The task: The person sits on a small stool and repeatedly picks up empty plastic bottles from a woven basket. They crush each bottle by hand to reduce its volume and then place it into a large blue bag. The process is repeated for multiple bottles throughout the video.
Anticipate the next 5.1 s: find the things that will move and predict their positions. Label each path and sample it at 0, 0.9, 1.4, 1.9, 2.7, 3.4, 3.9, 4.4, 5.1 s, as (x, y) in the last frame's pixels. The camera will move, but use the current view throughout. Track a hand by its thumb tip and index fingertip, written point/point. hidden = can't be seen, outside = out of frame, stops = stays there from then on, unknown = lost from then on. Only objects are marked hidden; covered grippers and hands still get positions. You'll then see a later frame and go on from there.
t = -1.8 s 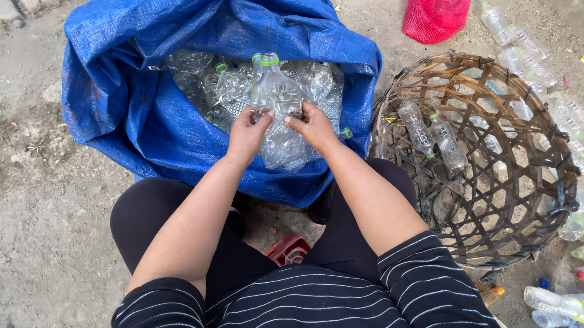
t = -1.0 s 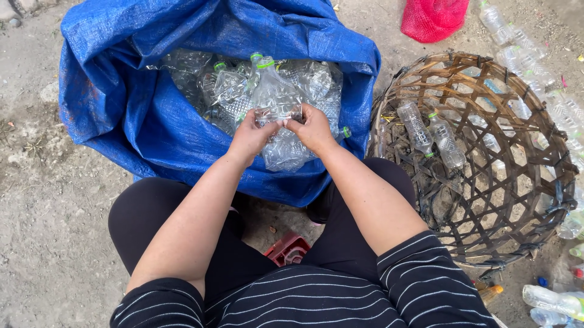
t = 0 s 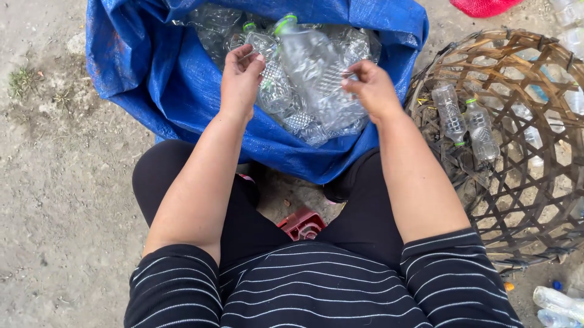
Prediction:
clear plastic bottle with green neck ring: (449, 113) (449, 113) (449, 113) (449, 113) (449, 113) (440, 126) (445, 133) (502, 109) (316, 37)
woven bamboo basket: (506, 150) (506, 150) (506, 150) (496, 158) (491, 169) (499, 188) stops
left hand: (261, 59)/(252, 47) (285, 88)/(279, 70) (278, 72)/(277, 57) (277, 80)/(279, 66) (276, 72)/(276, 59) (266, 78)/(263, 66) (280, 80)/(279, 68) (342, 115)/(347, 76) (291, 92)/(282, 67)
right hand: (345, 84)/(347, 72) (452, 76)/(457, 63) (473, 225)/(474, 215) (434, 236)/(436, 232) (434, 221)/(440, 222) (413, 151)/(439, 149) (424, 148)/(425, 150) (484, 143)/(470, 114) (338, 86)/(334, 69)

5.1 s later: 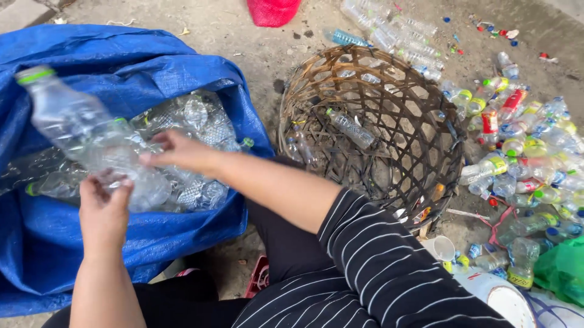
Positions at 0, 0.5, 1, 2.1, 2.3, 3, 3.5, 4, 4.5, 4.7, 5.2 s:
clear plastic bottle with green neck ring: (91, 137) (76, 135) (80, 145) (83, 145) (85, 147) (110, 153) (111, 159) (102, 160) (94, 165) (94, 167) (101, 170)
left hand: (125, 185)/(104, 171) (111, 189)/(99, 167) (121, 187)/(125, 171) (133, 179)/(129, 176) (130, 176)/(126, 179) (140, 182)/(126, 170) (126, 181)/(127, 171) (131, 182)/(126, 172) (124, 181)/(122, 175) (125, 180)/(126, 181) (125, 178)/(125, 182)
right hand: (145, 157)/(154, 142) (134, 189)/(135, 169) (133, 185)/(135, 170) (137, 177)/(142, 168) (135, 174)/(144, 168) (139, 167)/(136, 155) (139, 174)/(136, 163) (142, 181)/(136, 168) (142, 190)/(134, 179) stops

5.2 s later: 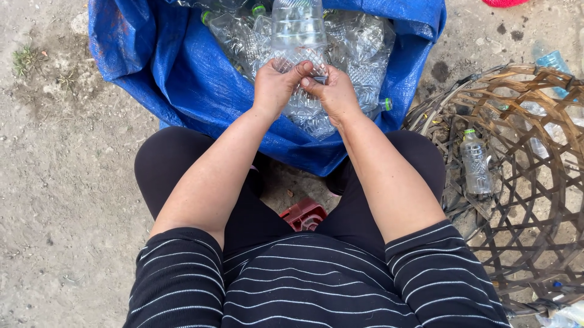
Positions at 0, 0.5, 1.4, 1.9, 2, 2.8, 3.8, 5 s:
clear plastic bottle with green neck ring: (299, 44) (297, 50) (314, 57) (314, 59) (315, 59) (327, 62) (304, 83) (303, 91)
left hand: (308, 66)/(299, 68) (304, 60)/(294, 62) (316, 71)/(302, 74) (317, 73)/(307, 73) (316, 71)/(306, 75) (322, 81)/(310, 89) (312, 70)/(296, 63) (302, 53)/(295, 59)
right hand: (304, 84)/(305, 71) (312, 80)/(309, 72) (308, 86)/(314, 70) (319, 71)/(318, 66) (321, 70)/(320, 66) (327, 65)/(338, 52) (308, 83)/(309, 69) (303, 88)/(314, 66)

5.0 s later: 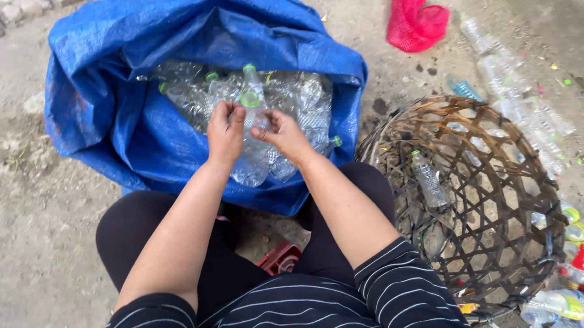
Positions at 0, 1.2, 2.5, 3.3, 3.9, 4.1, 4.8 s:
clear plastic bottle with green neck ring: (251, 137) (253, 127) (243, 128) (232, 117) (212, 111) (221, 117) (216, 99)
left hand: (243, 106)/(239, 111) (224, 98)/(244, 109) (212, 100)/(225, 117) (189, 94)/(220, 112) (156, 102)/(198, 98) (166, 97)/(192, 106) (266, 125)/(244, 89)
right hand: (250, 134)/(257, 114) (264, 104)/(261, 101) (238, 117)/(243, 101) (247, 114)/(251, 115) (239, 142)/(247, 116) (244, 124)/(250, 112) (302, 86)/(300, 73)

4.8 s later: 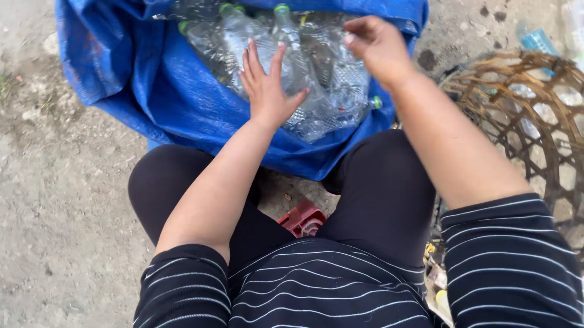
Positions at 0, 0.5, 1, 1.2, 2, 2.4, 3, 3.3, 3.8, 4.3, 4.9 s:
clear plastic bottle with green neck ring: (469, 142) (469, 142) (467, 133) (465, 137) (455, 138) (449, 144) (489, 97) (406, 51) (339, 4) (324, 31) (303, 39)
left hand: (304, 90)/(282, 48) (289, 85)/(278, 41) (285, 88)/(264, 52) (283, 89)/(263, 57) (281, 102)/(276, 73) (282, 104)/(276, 78) (308, 95)/(304, 75) (308, 90)/(305, 76) (299, 87)/(296, 76) (293, 90)/(281, 78) (301, 57)/(299, 70)
right hand: (349, 44)/(348, 28) (531, 84)/(536, 75) (463, 162)/(483, 160) (459, 163)/(488, 158) (432, 160)/(460, 164) (432, 151)/(440, 161) (472, 133)/(481, 123) (435, 90)/(421, 72) outside/(349, 4) (356, 35)/(352, 36) (322, 60)/(325, 57)

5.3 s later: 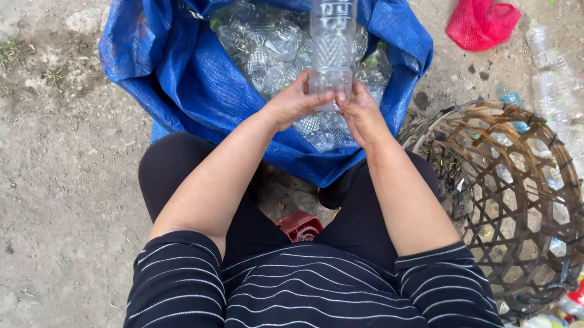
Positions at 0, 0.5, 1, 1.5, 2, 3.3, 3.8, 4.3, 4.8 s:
clear plastic bottle with green neck ring: (332, 44) (323, 51) (323, 52) (322, 57) (325, 58) (324, 63) (329, 64) (329, 70) (327, 77)
left hand: (335, 92)/(321, 72) (330, 81)/(324, 82) (330, 84)/(313, 84) (327, 81)/(317, 81) (332, 88)/(318, 73) (330, 77)/(309, 65) (333, 82)/(308, 64) (331, 87)/(313, 71) (327, 85)/(321, 80)
right hand: (333, 95)/(341, 77) (323, 98)/(326, 84) (321, 98)/(324, 84) (322, 96)/(325, 80) (326, 91)/(332, 76) (328, 96)/(327, 89) (330, 96)/(330, 88) (338, 91)/(339, 73) (329, 90)/(332, 82)

